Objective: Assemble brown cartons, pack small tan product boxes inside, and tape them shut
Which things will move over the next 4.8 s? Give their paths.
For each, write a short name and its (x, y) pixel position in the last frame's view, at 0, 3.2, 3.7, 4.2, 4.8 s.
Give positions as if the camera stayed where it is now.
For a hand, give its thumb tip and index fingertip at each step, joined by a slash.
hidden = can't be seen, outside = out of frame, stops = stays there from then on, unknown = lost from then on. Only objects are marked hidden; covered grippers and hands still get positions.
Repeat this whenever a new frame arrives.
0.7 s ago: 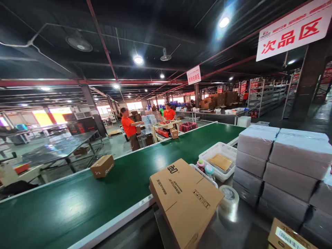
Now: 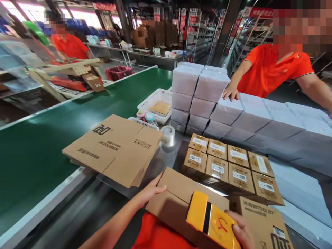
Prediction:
yellow tape dispenser: (213, 221) (224, 227) (218, 216) (216, 217) (228, 225)
left hand: (169, 185)/(170, 173) (164, 180)/(151, 160) (162, 180)/(151, 159) (130, 157)/(127, 160) (145, 166)/(138, 171)
right hand: (233, 223)/(223, 227) (237, 210)/(236, 245) (239, 223)/(230, 227) (234, 223)/(228, 228) (241, 223)/(242, 235)

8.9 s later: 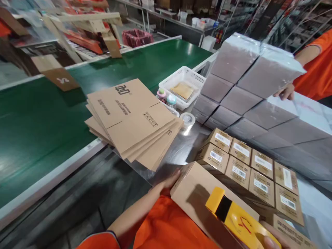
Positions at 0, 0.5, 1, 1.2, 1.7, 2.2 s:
yellow tape dispenser: hidden (243, 235) outside outside (232, 247) outside
brown shipping carton: hidden (208, 208) (224, 223) (223, 219) (224, 213) (239, 223)

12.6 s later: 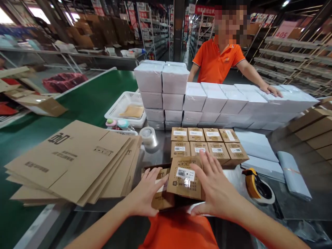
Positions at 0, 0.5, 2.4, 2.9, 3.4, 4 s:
brown shipping carton: (167, 194) (169, 193) (171, 171) (176, 174) (186, 188) (180, 198)
small tan product box: (186, 178) (186, 185) hidden hidden hidden hidden
left hand: (156, 211)/(169, 176) (154, 211)/(166, 171) (175, 194)/(174, 181) (173, 187)/(157, 166) (170, 186)/(159, 169) (166, 189)/(159, 187)
right hand: (193, 217)/(191, 168) (198, 213)/(189, 179) unknown

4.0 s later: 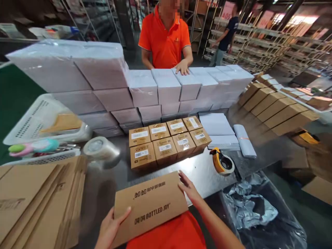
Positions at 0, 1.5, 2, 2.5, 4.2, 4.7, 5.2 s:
yellow tape dispenser: (222, 162) (176, 191) (175, 188) (174, 185) hidden hidden (168, 188)
brown shipping carton: (149, 206) (157, 195) (156, 196) (156, 197) hidden (138, 188) (161, 189)
left hand: (130, 204)/(124, 203) (145, 197)/(141, 188) unknown
right hand: (181, 180)/(183, 168) (182, 189)/(186, 194) unknown

